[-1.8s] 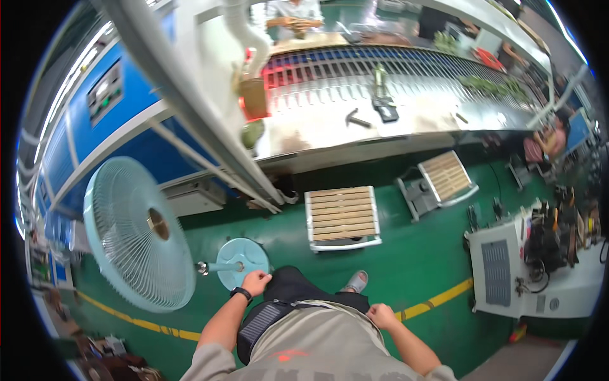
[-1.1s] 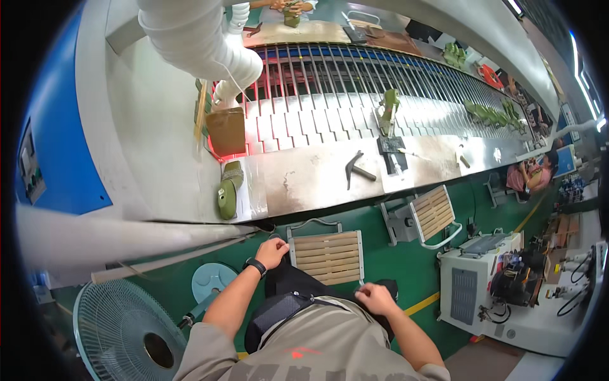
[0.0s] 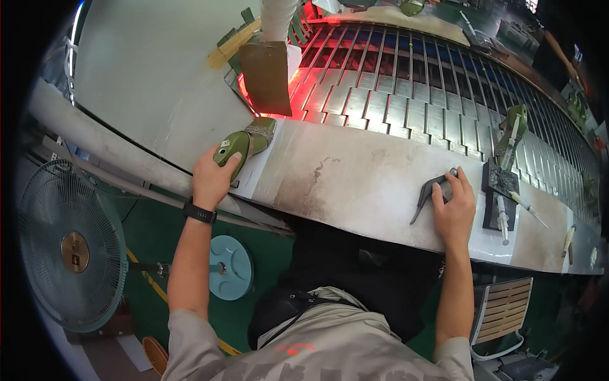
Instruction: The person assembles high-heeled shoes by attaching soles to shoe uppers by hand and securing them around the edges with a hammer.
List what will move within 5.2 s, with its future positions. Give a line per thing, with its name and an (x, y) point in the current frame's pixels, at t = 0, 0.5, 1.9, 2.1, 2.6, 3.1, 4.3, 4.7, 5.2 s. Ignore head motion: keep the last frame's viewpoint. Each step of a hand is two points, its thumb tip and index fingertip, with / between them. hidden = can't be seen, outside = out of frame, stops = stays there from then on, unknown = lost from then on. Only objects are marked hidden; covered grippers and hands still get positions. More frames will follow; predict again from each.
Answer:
black cobbler's hammer: (436, 190) (432, 189) (391, 259) (386, 251) (381, 246) (379, 243) (385, 247) (385, 249) (384, 242)
green high-heeled shoe on last: (242, 146) (312, 165) (371, 212) (372, 211) (375, 208) (376, 206) (371, 208) (373, 208) (377, 201)
left hand: (234, 150)/(221, 140) (276, 159)/(292, 157) (376, 203)/(379, 185) (374, 205)/(377, 186) (374, 206)/(377, 186) (376, 208)/(377, 185) (375, 203)/(376, 184) (374, 203)/(377, 184) (377, 209)/(377, 185)
right hand: (439, 185)/(450, 172) (436, 182)/(448, 171) (382, 263)/(398, 242) (372, 260)/(385, 238) stops

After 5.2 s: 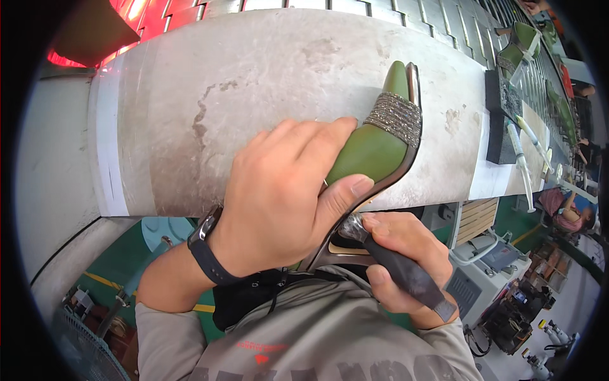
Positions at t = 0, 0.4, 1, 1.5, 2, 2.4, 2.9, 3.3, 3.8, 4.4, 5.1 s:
black cobbler's hammer: (400, 270) (395, 273) (411, 241) (446, 236) (480, 108) (434, 117) (427, 120) (431, 116) (433, 126) (443, 126) (444, 123)
green high-heeled shoe on last: (362, 167) (362, 165) (353, 176) (355, 172) (365, 165) outside outside outside stops
tan sole with silver heel: hidden hidden hidden hidden hidden hidden hidden hidden (134, 13) (143, 43) (308, 158)
left hand: (362, 179)/(347, 120) (364, 179)/(350, 123) (354, 168)/(345, 121) (355, 211)/(358, 91) (361, 196)/(364, 96) outside outside (149, 35)/(147, 32) (138, 19)/(133, 26) (153, 21)/(136, 24) (296, 222)/(307, 220)
right hand: (363, 262)/(376, 227) (359, 265)/(373, 232) (372, 247)/(375, 217) (417, 225)/(442, 189) (446, 90)/(448, 68) (449, 132)/(458, 103) (440, 133)/(451, 109) (443, 128)/(452, 110) (443, 134)/(451, 115) (466, 135)/(478, 123) (328, 239)/(316, 219)

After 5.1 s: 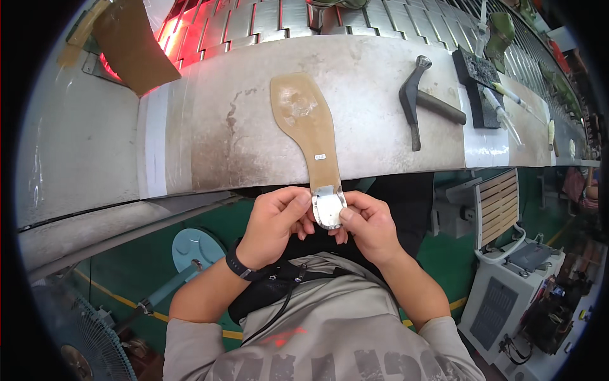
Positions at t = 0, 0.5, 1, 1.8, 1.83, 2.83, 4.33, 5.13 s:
tan sole with silver heel: (314, 143) (324, 149) (322, 164) (327, 173) (327, 173) (320, 169) (331, 183) (337, 195)
left hand: (308, 194)/(318, 197) (325, 199)/(324, 211) (319, 214)/(317, 227) (331, 228)/(316, 231) (330, 228)/(316, 230) (312, 222)/(308, 235) (335, 263)/(330, 236) (332, 249)/(338, 254)
right hand: (338, 212)/(327, 198) (336, 230)/(337, 209) (358, 222)/(350, 204) (351, 215)/(358, 215) (351, 215)/(356, 216) (381, 181)/(381, 192) (355, 234)/(349, 237) (354, 242)/(334, 233)

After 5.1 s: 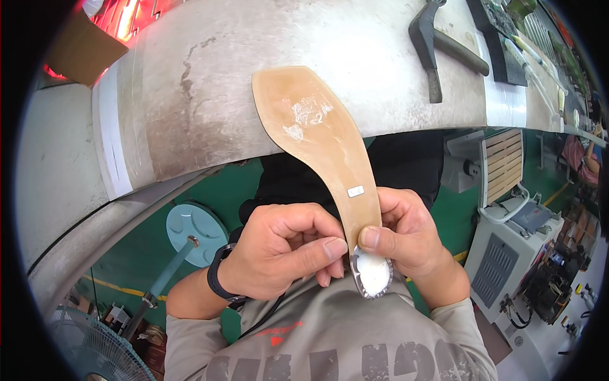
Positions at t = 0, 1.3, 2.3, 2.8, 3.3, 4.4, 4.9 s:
tan sole with silver heel: (338, 167) (354, 167) outside (287, 7) outside outside (391, 106)
shoe upper on green last: hidden hidden hidden hidden hidden (215, 79) (163, 35)
left hand: (337, 240)/(344, 244) (339, 220)/(341, 215) outside outside unknown
right hand: (365, 232)/(337, 218) (355, 231)/(353, 210) (300, 15)/(308, 29) (284, 62)/(291, 27) (315, 39)/(323, 15) outside/(330, 14) (440, 167)/(421, 136)

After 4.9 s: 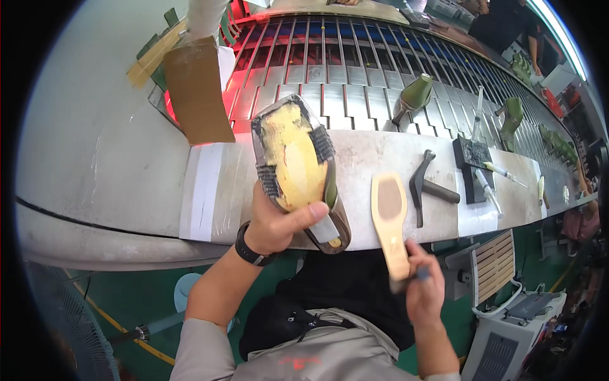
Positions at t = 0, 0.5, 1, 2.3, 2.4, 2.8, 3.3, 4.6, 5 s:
tan sole with silver heel: (392, 229) (403, 259) (364, 256) (393, 237) (400, 224) (416, 206) (411, 206) (319, 228) (379, 195)
shoe upper on green last: (300, 171) (340, 180) (350, 198) (359, 221) (362, 217) (375, 202) (376, 189) (345, 204) (342, 193)
left hand: (320, 205)/(312, 147) (342, 143)/(345, 100) (354, 243)/(388, 163) (387, 170)/(409, 147) (379, 141)/(411, 138) (395, 127)/(416, 113) (399, 190)/(408, 123) (322, 151)/(318, 144) (370, 93)/(383, 88)
right hand: (418, 262)/(409, 246) (398, 268)/(391, 263) (365, 272)/(351, 272) (405, 244)/(381, 236) (411, 229)/(388, 223) (433, 185)/(401, 186) (426, 203)/(399, 204) (327, 251)/(340, 260) (396, 185)/(367, 202)

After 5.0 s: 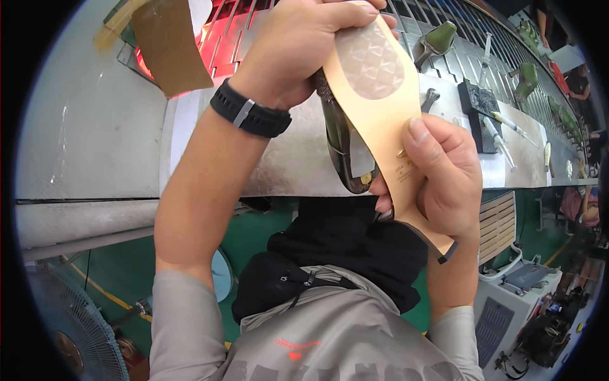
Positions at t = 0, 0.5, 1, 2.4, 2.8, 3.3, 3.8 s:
tan sole with silver heel: (385, 129) (374, 122) (399, 143) (368, 151) (353, 162) (387, 163) (389, 159)
shoe upper on green last: (339, 129) (336, 122) (406, 168) (351, 146) (335, 160) (360, 158) (358, 160)
left hand: (370, 11)/(385, 10) (376, 11)/(391, 13) (313, 63)/(357, 87) (340, 66)/(378, 105) (349, 83)/(363, 93) (397, 75)/(398, 97) (397, 80)/(392, 96)
right hand: (410, 112)/(371, 135) (382, 119)/(363, 138) (482, 129)/(462, 112) (368, 153)/(387, 123) (375, 132)/(381, 111) (400, 110)/(413, 119) (396, 115)/(410, 117)

